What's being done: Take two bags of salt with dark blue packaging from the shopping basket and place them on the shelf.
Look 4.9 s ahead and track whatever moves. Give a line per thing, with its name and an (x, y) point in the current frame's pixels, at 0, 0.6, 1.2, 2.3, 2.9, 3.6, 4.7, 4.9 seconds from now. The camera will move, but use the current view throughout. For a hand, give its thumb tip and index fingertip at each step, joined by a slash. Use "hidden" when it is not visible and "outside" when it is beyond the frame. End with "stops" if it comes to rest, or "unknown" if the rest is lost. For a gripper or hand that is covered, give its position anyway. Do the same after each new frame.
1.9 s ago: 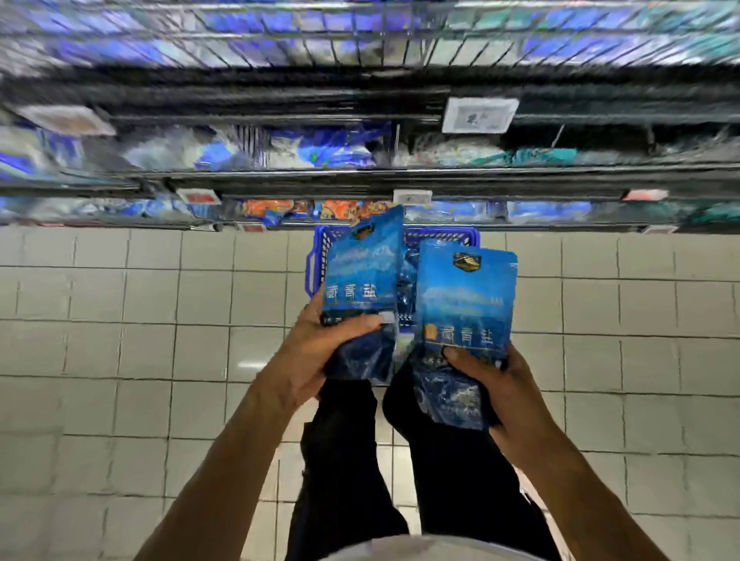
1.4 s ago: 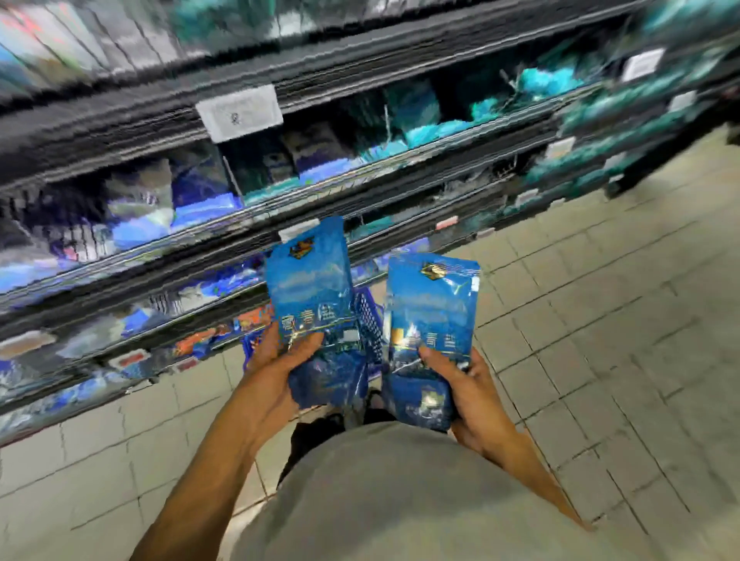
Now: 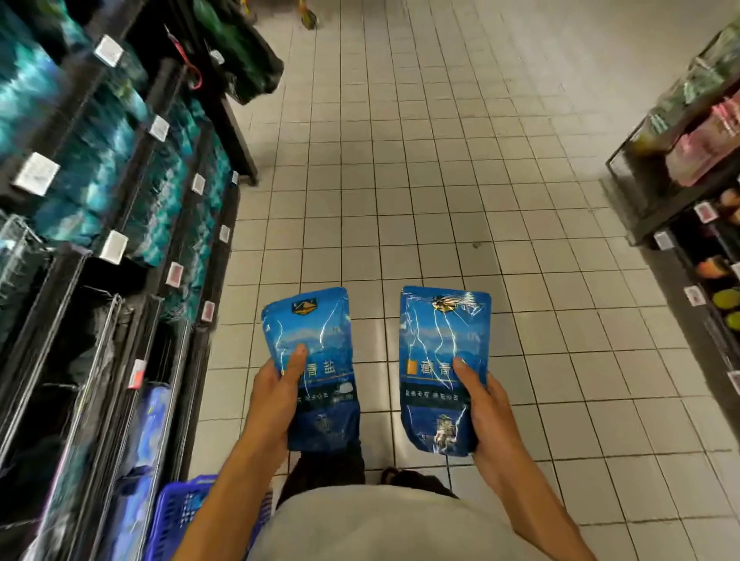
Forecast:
dark blue salt bag: (314, 370) (296, 179) (284, 66) outside outside outside outside outside
dark blue salt bag: (443, 370) (383, 166) (356, 36) outside outside outside outside outside
left hand: (303, 346)/(313, 349) (286, 157)/(295, 168) (274, 46)/(281, 62) outside outside outside outside outside
right hand: (454, 365)/(446, 360) (390, 160)/(392, 174) (358, 39)/(361, 56) outside outside outside outside outside

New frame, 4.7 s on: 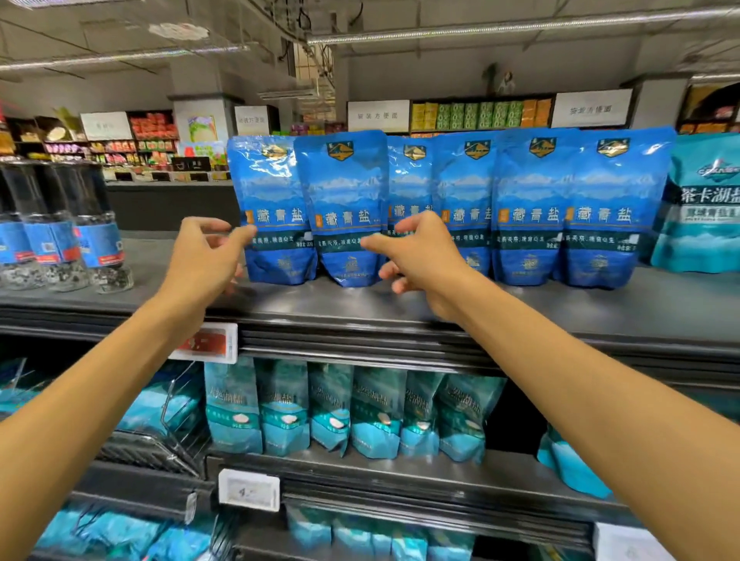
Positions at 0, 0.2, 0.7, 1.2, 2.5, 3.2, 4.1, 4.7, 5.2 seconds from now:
left hand: (252, 223)/(229, 226) (228, 248)/(229, 250) (214, 551)/(216, 558) outside unknown
right hand: (362, 239)/(395, 228) (361, 257)/(369, 255) outside outside outside outside outside outside outside

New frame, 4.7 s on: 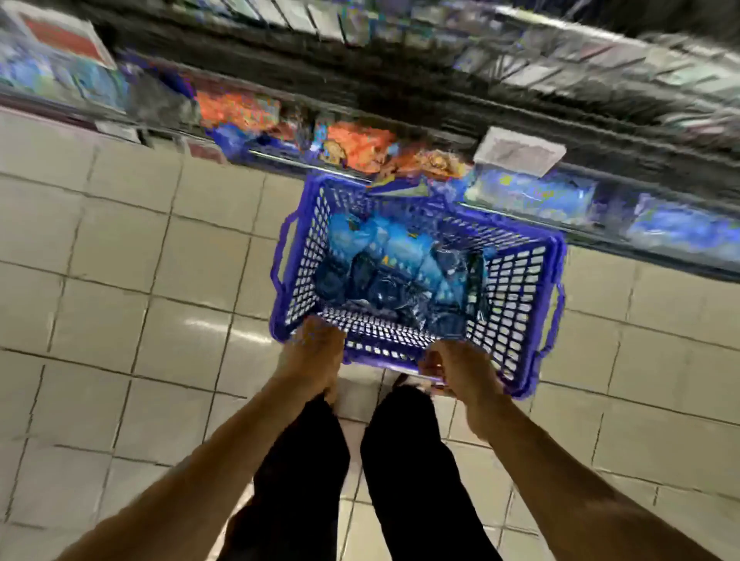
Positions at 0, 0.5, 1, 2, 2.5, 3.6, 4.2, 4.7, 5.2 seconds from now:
dark blue salt bag: (341, 254) (347, 260) (350, 258) (374, 328) hidden hidden hidden hidden hidden
dark blue salt bag: (399, 266) (401, 263) (402, 260) (432, 335) outside hidden hidden hidden hidden
right hand: (432, 346)/(425, 352) (383, 285)/(391, 297) (381, 272)/(411, 290) (436, 346)/(431, 330) outside/(521, 453) unknown

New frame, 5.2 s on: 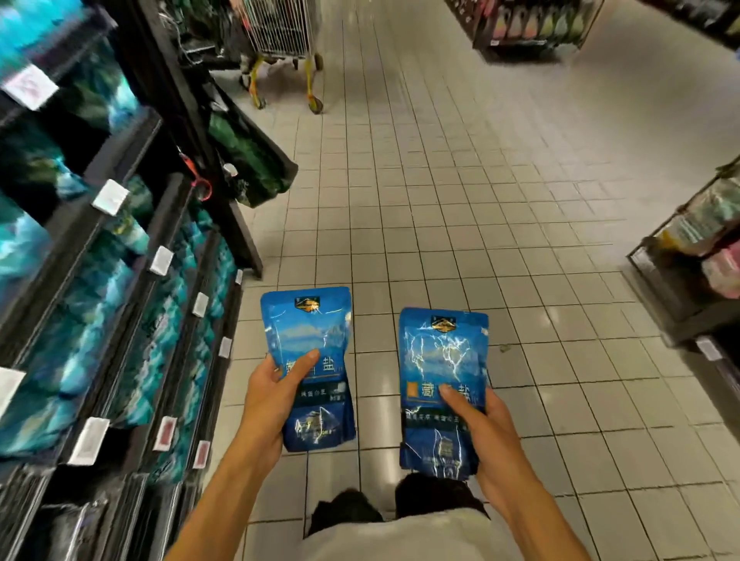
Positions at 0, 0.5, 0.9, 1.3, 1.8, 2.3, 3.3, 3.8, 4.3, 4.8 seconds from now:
dark blue salt bag: (310, 368) (288, 204) (195, 126) outside outside outside outside outside outside hidden
dark blue salt bag: (442, 391) (378, 191) (278, 95) outside outside outside outside outside outside hidden
left hand: (316, 357)/(312, 346) (290, 200)/(283, 208) (192, 130)/(182, 139) outside outside outside outside outside outside (100, 324)/(119, 300)
right hand: (440, 396)/(441, 376) (380, 206)/(381, 204) (281, 116)/(278, 114) (84, 24)/(70, 19) outside outside outside outside (19, 145)/(39, 144) (162, 233)/(171, 212)

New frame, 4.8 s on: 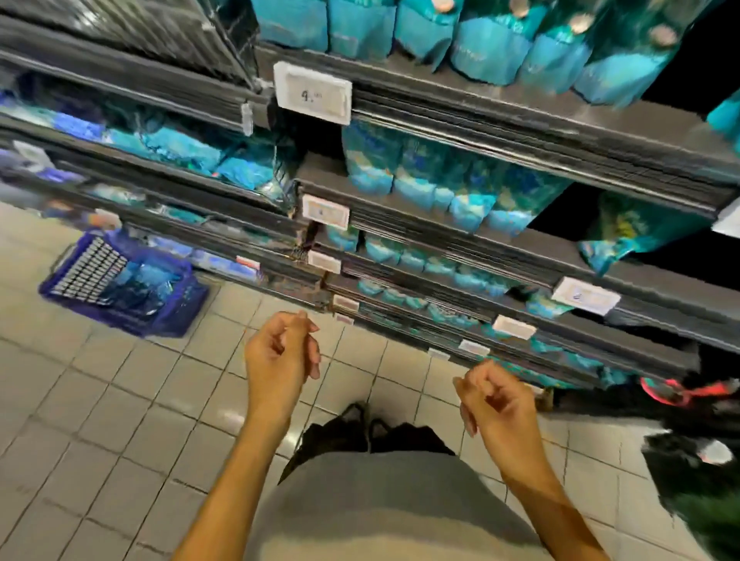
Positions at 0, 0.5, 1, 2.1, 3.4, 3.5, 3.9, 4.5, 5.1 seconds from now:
dark blue salt bag: hidden hidden hidden hidden (50, 247) (50, 247) (50, 247) (139, 279) (123, 276)
dark blue salt bag: hidden hidden hidden hidden (117, 272) (117, 272) (117, 272) (193, 294) (176, 289)
left hand: (300, 310)/(318, 333) (182, 529)/(212, 525) outside outside outside outside (52, 278)/(44, 281) (146, 289)/(139, 282) (133, 291)/(134, 286)
right hand: (455, 378)/(477, 406) (319, 406)/(345, 416) (62, 426)/(88, 439) outside outside outside (99, 289)/(102, 293) (181, 301)/(197, 296) (162, 292)/(175, 291)

